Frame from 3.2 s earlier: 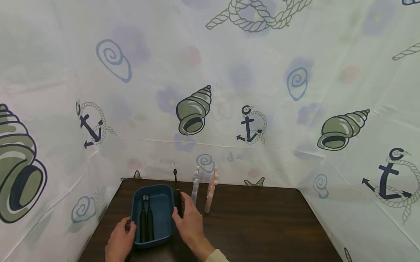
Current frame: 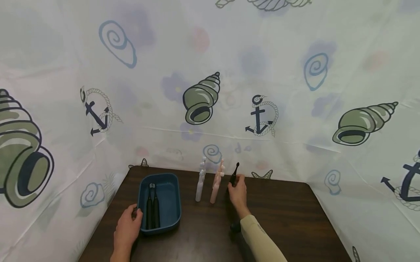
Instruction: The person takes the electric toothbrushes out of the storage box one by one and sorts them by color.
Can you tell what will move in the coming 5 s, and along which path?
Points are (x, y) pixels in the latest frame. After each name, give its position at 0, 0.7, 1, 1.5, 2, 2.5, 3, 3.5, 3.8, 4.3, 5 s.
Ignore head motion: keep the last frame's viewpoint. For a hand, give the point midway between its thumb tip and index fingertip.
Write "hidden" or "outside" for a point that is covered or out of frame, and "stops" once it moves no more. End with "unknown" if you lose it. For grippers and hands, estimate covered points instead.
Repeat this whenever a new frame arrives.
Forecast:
right hand: (227, 179) (229, 179) (230, 181) (227, 188) (214, 188) (193, 190) (170, 196) (150, 202) (148, 206) stops

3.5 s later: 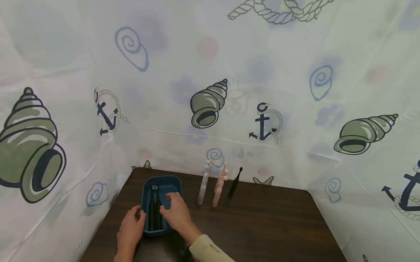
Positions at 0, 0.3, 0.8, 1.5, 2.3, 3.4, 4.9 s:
black electric toothbrush: (158, 208) (158, 208) (158, 208) (159, 206) (159, 205) (161, 200) (166, 192)
right hand: (158, 201) (155, 206) (153, 208) (153, 208) (153, 207) (154, 202) (160, 193)

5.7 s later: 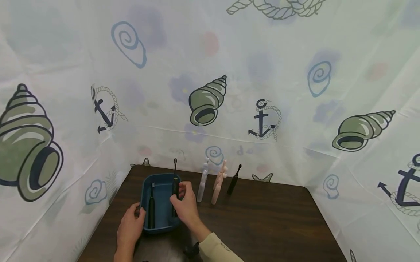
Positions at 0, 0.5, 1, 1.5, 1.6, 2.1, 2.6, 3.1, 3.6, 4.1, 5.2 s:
black electric toothbrush: (175, 188) (183, 188) (191, 189) (201, 191) (203, 191) (213, 192) (222, 193) (232, 191) (235, 188) stops
right hand: (170, 190) (178, 189) (186, 191) (196, 192) (198, 193) (206, 193) (217, 194) (227, 191) (229, 189) (229, 188) (229, 186)

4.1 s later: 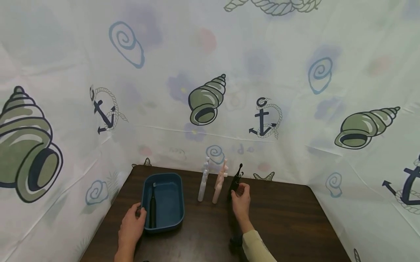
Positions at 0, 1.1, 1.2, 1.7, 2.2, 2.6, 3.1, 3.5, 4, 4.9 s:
right hand: (229, 187) (230, 185) (230, 185) (230, 187) (230, 187) (220, 194) (195, 194) (178, 193) (161, 200) (147, 209)

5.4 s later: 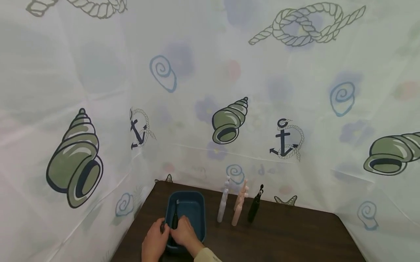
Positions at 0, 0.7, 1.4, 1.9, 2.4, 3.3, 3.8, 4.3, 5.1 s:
black electric toothbrush: (175, 222) (175, 221) (177, 216) (180, 213) (183, 209) (198, 199) (209, 201) (221, 206) (247, 212)
right hand: (169, 223) (171, 221) (171, 218) (174, 212) (178, 209) (194, 201) (204, 201) (216, 206) (241, 213)

